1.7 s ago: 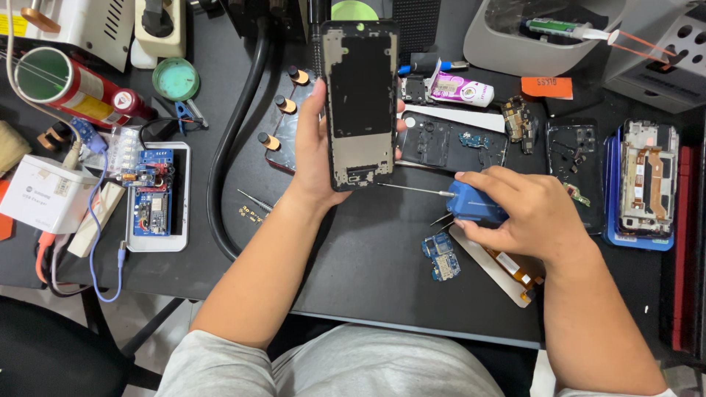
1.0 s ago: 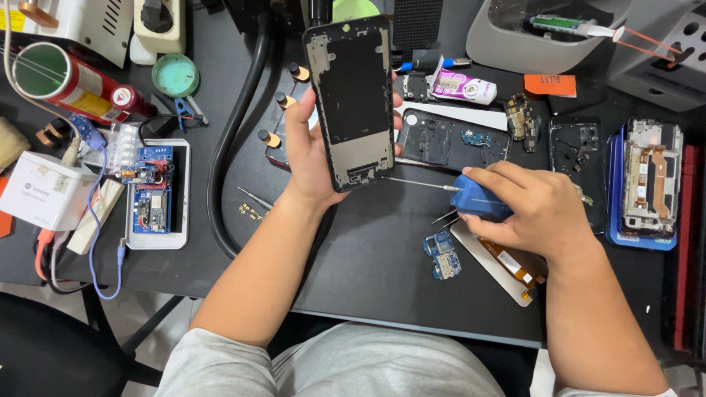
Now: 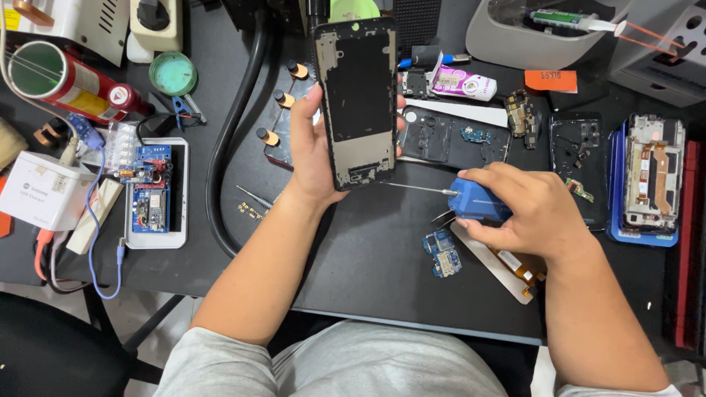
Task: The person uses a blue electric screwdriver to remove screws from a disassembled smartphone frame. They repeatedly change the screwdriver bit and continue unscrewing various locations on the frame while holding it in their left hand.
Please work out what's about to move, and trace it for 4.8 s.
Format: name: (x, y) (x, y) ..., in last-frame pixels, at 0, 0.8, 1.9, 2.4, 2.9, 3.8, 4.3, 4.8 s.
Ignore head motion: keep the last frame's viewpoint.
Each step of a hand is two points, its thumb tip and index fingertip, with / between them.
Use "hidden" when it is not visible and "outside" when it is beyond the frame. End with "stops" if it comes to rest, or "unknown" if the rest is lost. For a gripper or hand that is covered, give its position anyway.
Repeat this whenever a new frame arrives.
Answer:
black smartphone frame: (359, 104) (356, 105) (361, 108) (354, 105) (354, 105) (331, 100) (313, 100) (312, 99)
blue electric screwdriver: (479, 202) (480, 198) (468, 204) (469, 203) (460, 206) stops
left hand: (314, 87)/(392, 77) (308, 93)/(390, 85) (315, 96)/(394, 81) (304, 95)/(388, 80) (304, 99)/(382, 76) (277, 103)/(353, 68) (255, 115)/(324, 64) (255, 117)/(327, 66)
right hand: (462, 220)/(464, 176) (465, 212)/(469, 173) (453, 220)/(455, 179) (456, 217)/(456, 176) (448, 222)/(448, 182) (443, 223)/(446, 181) stops

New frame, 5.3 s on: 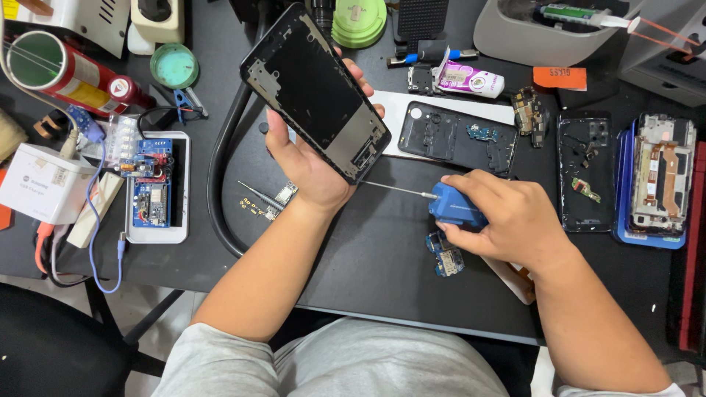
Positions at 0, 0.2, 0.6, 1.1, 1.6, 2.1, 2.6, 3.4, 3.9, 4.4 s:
black smartphone frame: (318, 94) (319, 94) (320, 92) (317, 96) (294, 109) (290, 115) (293, 120) (299, 124) (347, 98) (335, 89)
blue electric screwdriver: (458, 206) (457, 207) (462, 208) (452, 210) (447, 215) (442, 218) (436, 222) (433, 228) (458, 213) (474, 196)
left hand: (264, 112)/(335, 62) (265, 113)/(336, 65) (257, 100)/(340, 58) (255, 113)/(342, 64) (243, 149)/(309, 77) (240, 153)/(302, 80) (245, 163)/(300, 84) (248, 173)/(309, 89) (288, 75)/(382, 65) (279, 84)/(368, 55)
right hand: (444, 224)/(447, 183) (443, 226)/(446, 184) (444, 225)/(451, 181) (436, 229)/(442, 185) (432, 234)/(435, 192) (429, 237)/(428, 196) (423, 242)/(421, 200) (422, 249)/(417, 206) (444, 234)/(443, 187) (456, 212)/(467, 168)

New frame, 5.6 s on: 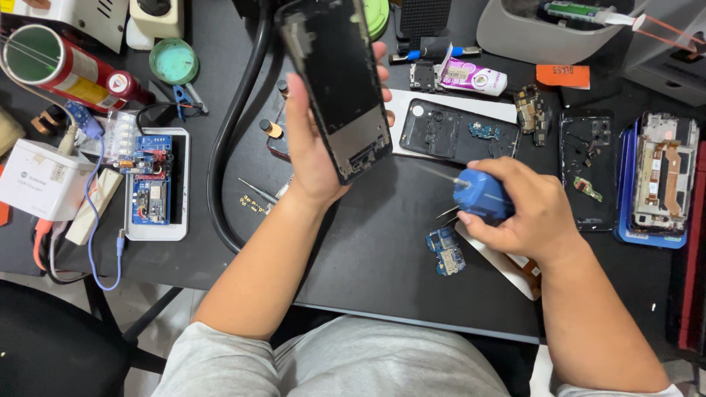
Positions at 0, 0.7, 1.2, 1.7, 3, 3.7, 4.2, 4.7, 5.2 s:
black smartphone frame: (338, 88) (413, 192) (393, 197) (390, 214) stops
blue electric screwdriver: (483, 196) (519, 159) (499, 162) (483, 164) (466, 181) (456, 183) (459, 185) (455, 185) (464, 184)
left hand: (288, 73)/(372, 52) (432, 211)/(404, 160) (416, 213)/(382, 169) (442, 139)/(441, 107) (412, 119)/(419, 113) (390, 109)/(401, 104) (405, 120)/(413, 116) (387, 109)/(397, 104) (336, 95)/(350, 98)
right hand: (462, 212)/(476, 168) (502, 172)/(519, 136) (479, 177)/(494, 139) (465, 178)/(477, 145) (447, 193)/(456, 162) (442, 197)/(445, 166) (444, 199)/(447, 172) (441, 201)/(441, 171) (449, 201)/(450, 173)

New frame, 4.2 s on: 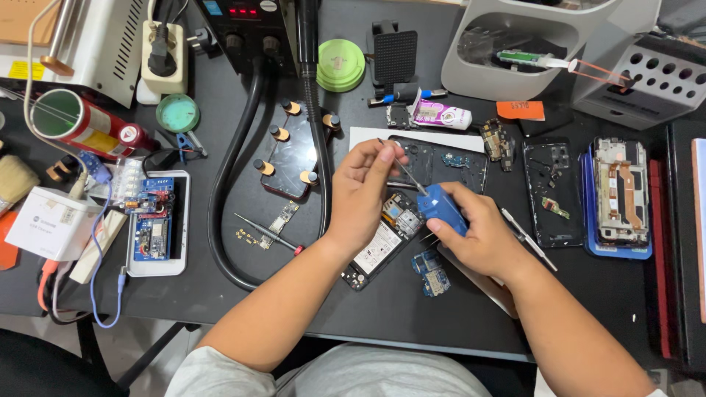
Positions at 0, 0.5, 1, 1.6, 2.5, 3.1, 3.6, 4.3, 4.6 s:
blue electric screwdriver: (442, 210) (438, 210) (446, 209) (448, 208) (450, 210) (446, 210) (462, 197) (474, 186) (479, 185)
left hand: (387, 153)/(394, 149) (369, 144)/(378, 139) (323, 134)/(336, 136) (386, 148)/(388, 136) (334, 148)/(349, 178) (358, 136)/(364, 131) (371, 147)/(372, 162) (404, 221)/(357, 161) (389, 261)/(367, 199)
right hand: (429, 224)/(431, 199) (426, 226)/(424, 198) (434, 226)/(433, 200) (434, 224)/(436, 196) (436, 226)/(438, 196) (432, 226)/(438, 192) (444, 210)/(462, 173) (453, 197)/(476, 161) (458, 194)/(481, 159)

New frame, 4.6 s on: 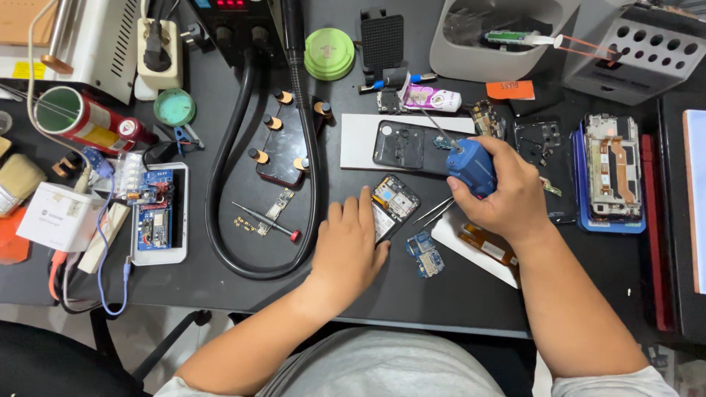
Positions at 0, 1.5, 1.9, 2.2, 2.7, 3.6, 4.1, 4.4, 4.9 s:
black smartphone frame: (379, 218) (404, 216) (407, 220) (427, 143) (364, 160) (303, 120) (305, 117) (301, 117) (308, 117)
blue electric screwdriver: (472, 168) (501, 178) (494, 184) (512, 172) (453, 203) stops
left hand: (387, 248)/(363, 186) (401, 186)/(428, 232) (382, 163)/(412, 192) (388, 184)/(384, 123) (310, 149)/(391, 137) (254, 123)/(331, 96) (257, 118)/(329, 93) (253, 118)/(327, 92) (259, 116)/(335, 96)
right hand: (452, 177)/(474, 141) (479, 190)/(489, 150) (465, 198)/(480, 155) (487, 165)/(506, 136) (439, 199)/(441, 178) (439, 218)/(445, 177) (441, 216)/(447, 175) (440, 212)/(448, 170) (438, 216)/(446, 176)

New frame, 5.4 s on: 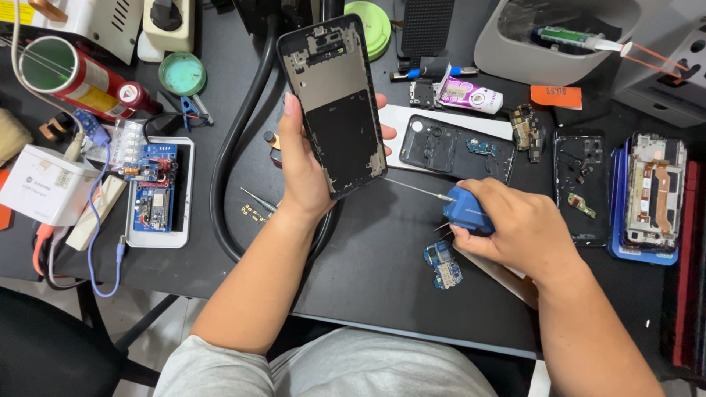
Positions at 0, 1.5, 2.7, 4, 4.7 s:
black smartphone frame: (335, 107) (375, 126) (369, 124) (373, 125) (389, 147)
blue electric screwdriver: (469, 211) (466, 217) (475, 211) (471, 219) (484, 200)
left hand: (285, 97)/(365, 84) (339, 92)/(405, 107) (338, 88)/(398, 109) (344, 90)/(400, 109) (377, 122)/(421, 148)

